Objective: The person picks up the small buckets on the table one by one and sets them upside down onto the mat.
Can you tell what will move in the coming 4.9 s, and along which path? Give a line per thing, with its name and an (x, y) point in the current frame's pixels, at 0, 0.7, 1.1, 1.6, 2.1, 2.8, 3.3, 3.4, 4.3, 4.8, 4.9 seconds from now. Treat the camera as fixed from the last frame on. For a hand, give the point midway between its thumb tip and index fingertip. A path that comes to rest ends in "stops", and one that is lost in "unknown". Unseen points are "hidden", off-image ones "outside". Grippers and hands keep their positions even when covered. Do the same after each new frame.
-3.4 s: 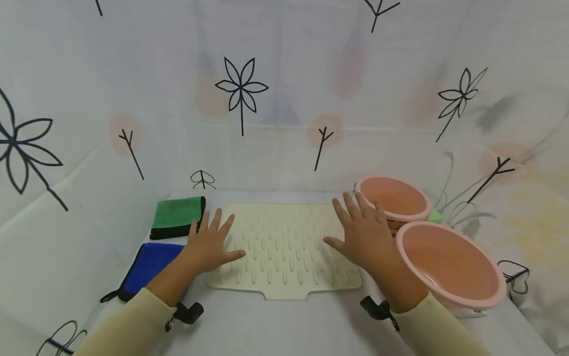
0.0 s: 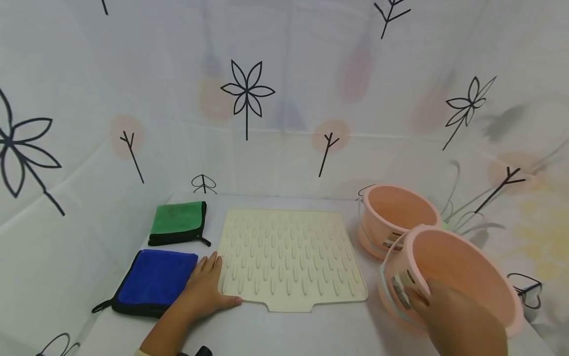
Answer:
small pink plastic bucket: (446, 283) (407, 264) (378, 250) (351, 240) (327, 238) (311, 244) (310, 244) (310, 244) (302, 250) stops
right hand: (423, 300) (394, 292) (376, 281) (355, 270) (341, 270) (331, 261) (330, 261) (330, 262) (323, 267) stops

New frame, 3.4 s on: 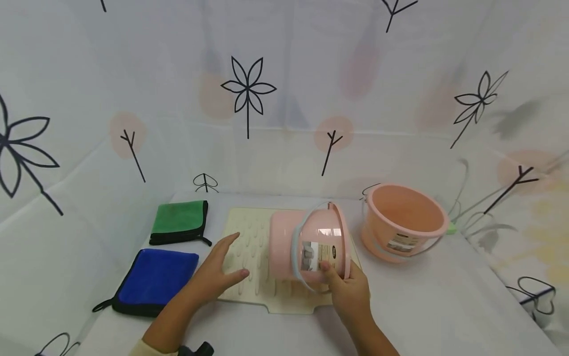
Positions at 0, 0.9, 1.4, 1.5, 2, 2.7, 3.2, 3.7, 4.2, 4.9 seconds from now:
small pink plastic bucket: (311, 245) (303, 251) (303, 251) (304, 251) (301, 250) (284, 240) (260, 232) (242, 225) (222, 220) (222, 229)
left hand: (253, 252) (281, 237) (281, 237) (281, 237) (280, 236) (263, 229) (237, 221) (220, 214) (201, 209) (216, 219)
right hand: (332, 264) (325, 269) (324, 268) (325, 268) (341, 268) (360, 276) (362, 288) stops

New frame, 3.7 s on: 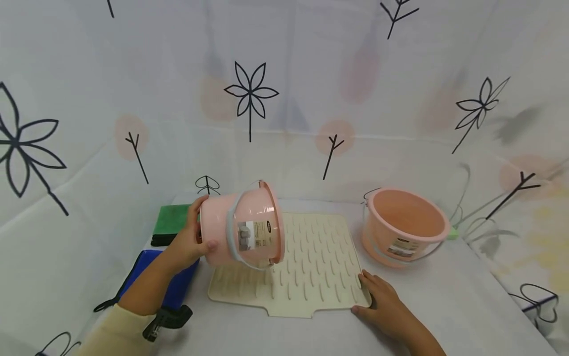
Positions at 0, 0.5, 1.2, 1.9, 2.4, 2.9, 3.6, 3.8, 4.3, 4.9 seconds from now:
small pink plastic bucket: (243, 227) (223, 222) (223, 230) (245, 237) (253, 236) stops
left hand: (222, 216) (203, 211) (217, 221) (253, 220) (279, 215) (286, 216) (288, 213) (287, 211) (247, 194) (235, 264)

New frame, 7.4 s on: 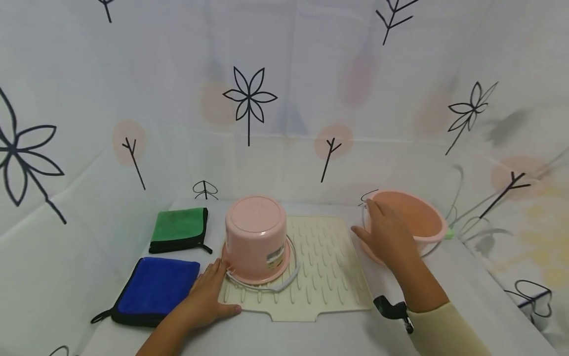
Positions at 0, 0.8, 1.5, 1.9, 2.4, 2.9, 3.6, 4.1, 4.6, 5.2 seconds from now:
small pink plastic bucket: (403, 229) (403, 230) (398, 228) (399, 228) (394, 227) (384, 225) (375, 230) (371, 239) (365, 245) (362, 246)
right hand: (371, 215) (372, 225) (377, 230) (380, 232) (382, 234) (391, 240) (400, 247) (401, 246) (397, 247) (394, 248)

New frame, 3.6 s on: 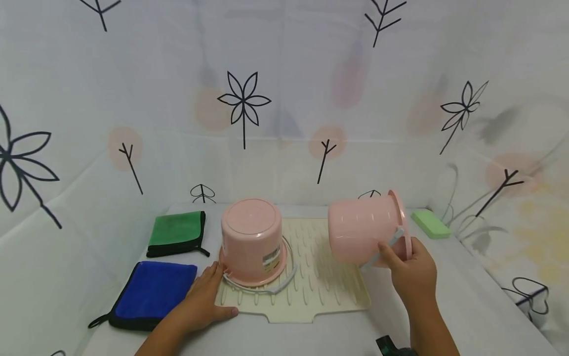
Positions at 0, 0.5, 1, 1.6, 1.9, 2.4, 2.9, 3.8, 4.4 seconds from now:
small pink plastic bucket: (370, 229) (367, 239) (361, 244) (357, 245) (356, 246) (356, 245) (355, 244) (350, 229) (345, 200)
right hand: (394, 246) (396, 244) (392, 246) (389, 247) (387, 247) (389, 247) (386, 248) (403, 249) (369, 287)

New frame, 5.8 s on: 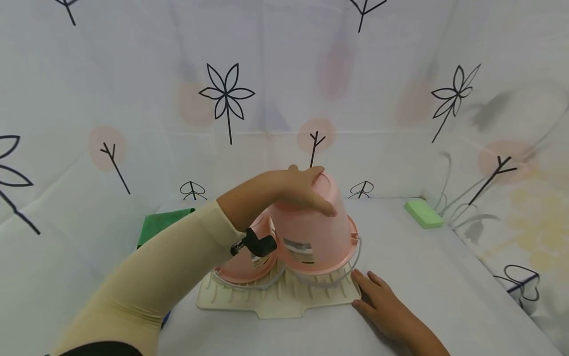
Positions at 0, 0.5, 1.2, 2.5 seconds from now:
small pink plastic bucket: (313, 223) (323, 231) stops
left hand: (338, 188) (353, 208) (354, 208) (348, 202)

